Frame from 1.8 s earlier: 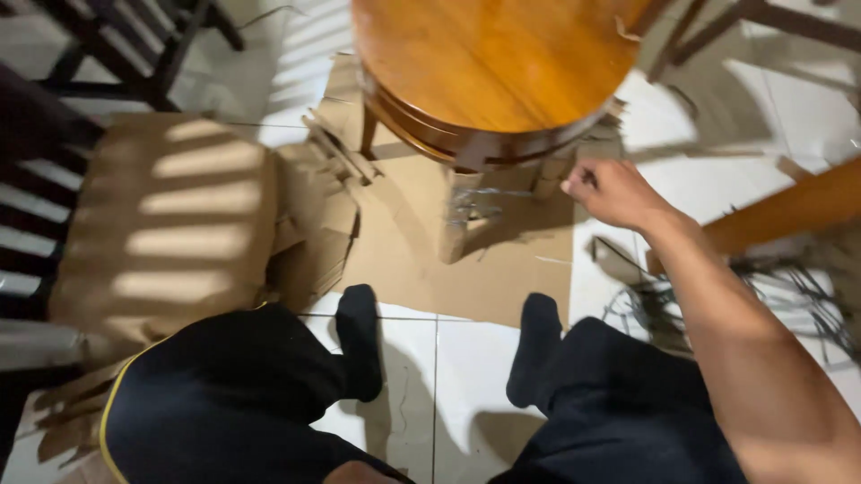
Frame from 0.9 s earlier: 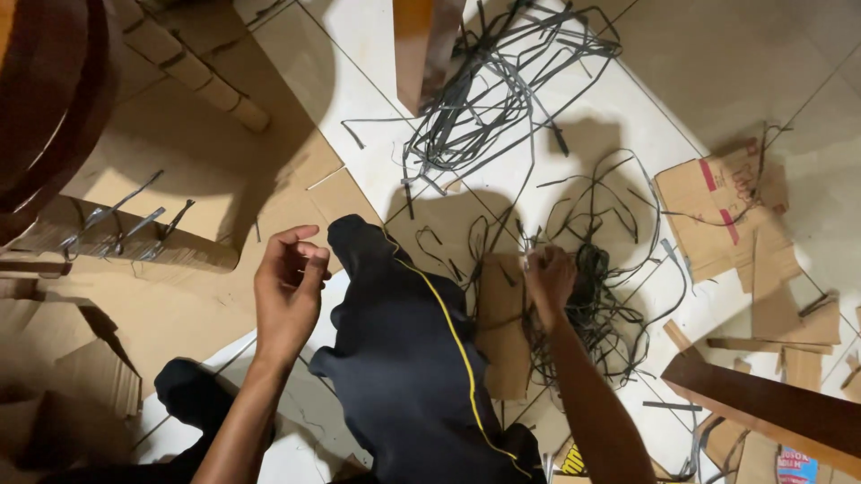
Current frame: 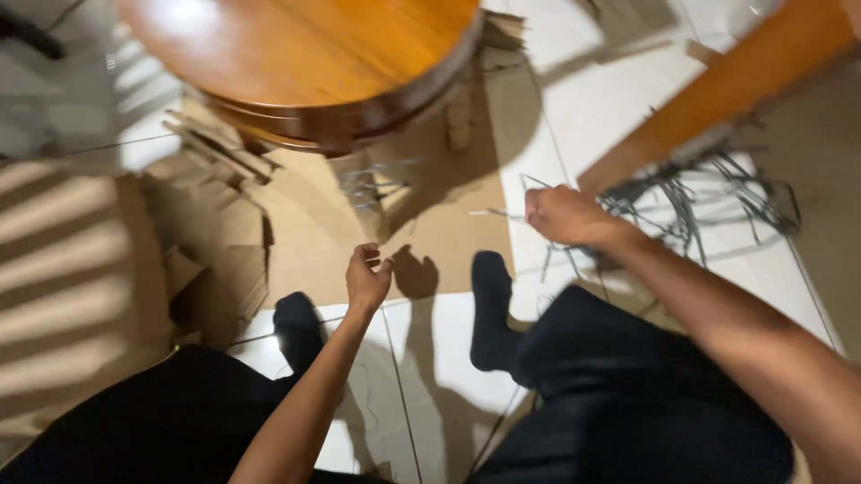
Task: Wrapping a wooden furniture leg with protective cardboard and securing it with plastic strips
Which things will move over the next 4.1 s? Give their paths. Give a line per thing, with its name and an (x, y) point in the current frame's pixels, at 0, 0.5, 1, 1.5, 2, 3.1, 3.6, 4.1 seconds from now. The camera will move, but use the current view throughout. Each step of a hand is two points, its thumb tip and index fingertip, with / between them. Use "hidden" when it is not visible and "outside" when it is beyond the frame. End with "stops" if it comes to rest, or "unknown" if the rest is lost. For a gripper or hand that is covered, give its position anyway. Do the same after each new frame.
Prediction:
gray plastic strip: (515, 216) (407, 222) (383, 229) (376, 234) (370, 235) (380, 235) (383, 235) (388, 233)
left hand: (393, 263)/(378, 249) (386, 224)/(368, 202) (380, 233)/(362, 200) (367, 225)/(369, 225) (357, 240)/(360, 244) (380, 240)/(378, 238) (392, 237)/(392, 246) (368, 240)/(370, 237)
right hand: (533, 220)/(533, 214) (413, 226)/(413, 231) (377, 236)/(394, 222) (379, 237)/(390, 226) (402, 243)/(383, 232) (394, 244)/(380, 241) (392, 241)/(383, 235) (410, 231)/(405, 227)

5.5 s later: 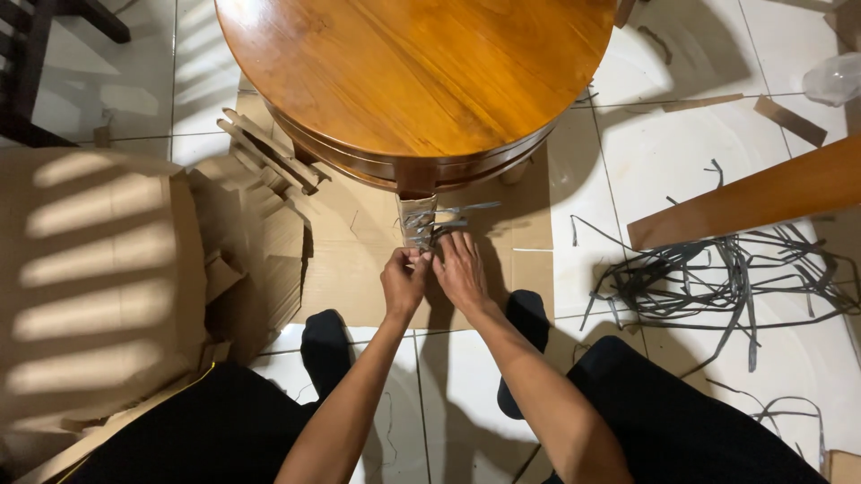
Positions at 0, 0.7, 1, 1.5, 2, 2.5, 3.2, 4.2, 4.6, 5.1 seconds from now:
right hand: (436, 255)/(440, 243) (441, 246)/(441, 248) (441, 249)/(442, 247) (431, 262)/(428, 261) (435, 259)/(435, 253) (429, 254)/(428, 249) (427, 267)/(421, 252) (442, 251)/(435, 249) (445, 246)/(440, 244) (447, 246)/(442, 244)

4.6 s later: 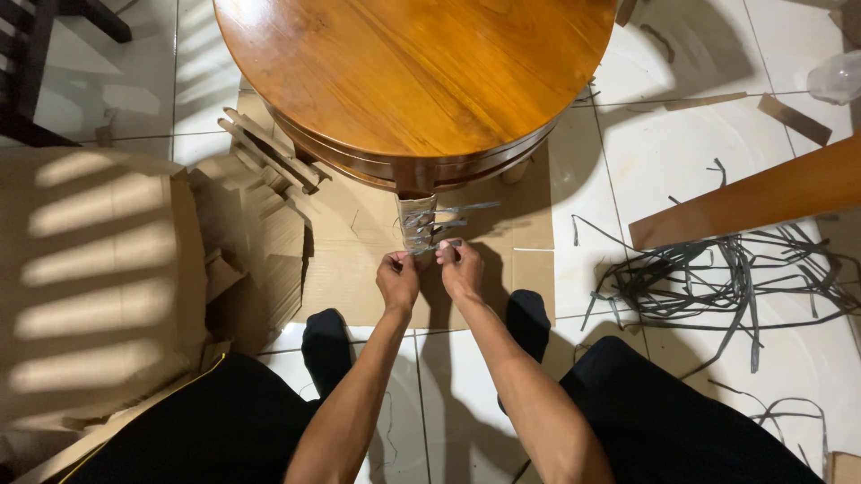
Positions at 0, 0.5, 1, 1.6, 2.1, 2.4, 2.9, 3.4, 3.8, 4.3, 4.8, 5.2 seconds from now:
gray plastic strip: hidden hidden hidden hidden hidden (680, 480) (793, 465) (825, 399) (518, 311) (450, 251) (487, 252) (425, 260)
left hand: (409, 257)/(410, 258) (409, 256)/(409, 255) (409, 256)/(406, 252) (480, 253)/(486, 257) (730, 348)/(734, 338) (708, 347)/(716, 345) (702, 348)/(703, 338) (843, 424)/outside (493, 265)/(535, 266) (429, 213)/(459, 229) (402, 259)/(383, 240) (409, 249)/(394, 232)
right hand: (445, 246)/(441, 244) (447, 245)/(442, 243) (450, 242)/(447, 240) (545, 220)/(543, 206) outside outside/(680, 479) (769, 483)/outside outside (616, 367)/(600, 381) (467, 281)/(464, 263) (488, 253)/(486, 256) (428, 243)/(426, 243)

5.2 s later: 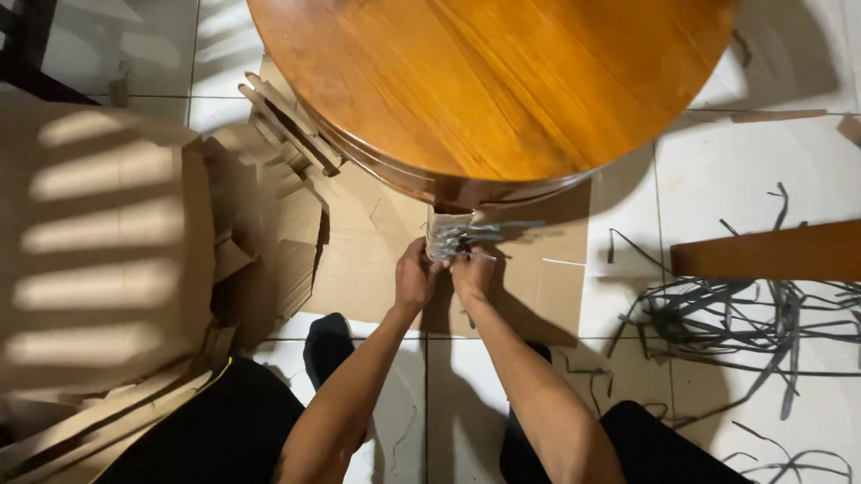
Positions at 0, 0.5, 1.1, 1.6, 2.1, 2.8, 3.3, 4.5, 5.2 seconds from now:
gray plastic strip: (460, 272) (456, 270) (443, 268) (442, 279) (446, 282) (449, 279) (455, 273) (444, 273) (454, 266)
left hand: (449, 265)/(434, 243) (433, 271)/(420, 228) (428, 262)/(425, 266) (430, 285)/(427, 290) (439, 294)/(440, 295) (445, 283)/(444, 279) (451, 270)/(448, 282) (431, 268)/(428, 266) (447, 271)/(445, 275)
right hand: (466, 255)/(464, 252) (433, 268)/(449, 260) (464, 281)/(461, 271) (464, 295)/(452, 278) (458, 282)/(454, 280) (458, 288)/(453, 287) (465, 288)/(455, 280) (487, 250)/(484, 249) (467, 262)/(468, 257)

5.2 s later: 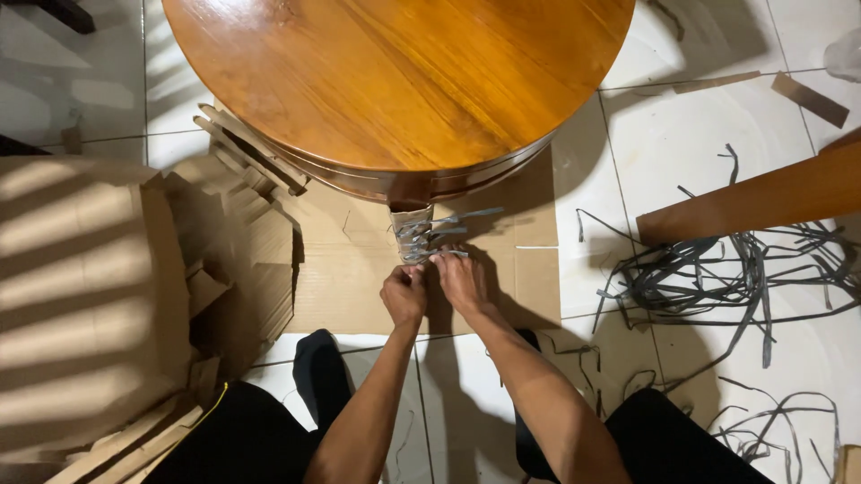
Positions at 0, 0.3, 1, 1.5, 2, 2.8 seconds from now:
left hand: (417, 269)/(417, 273) (421, 264)/(420, 264) (423, 258)/(424, 257) (425, 260)/(422, 262) (426, 262)/(417, 264) (416, 261)/(412, 263)

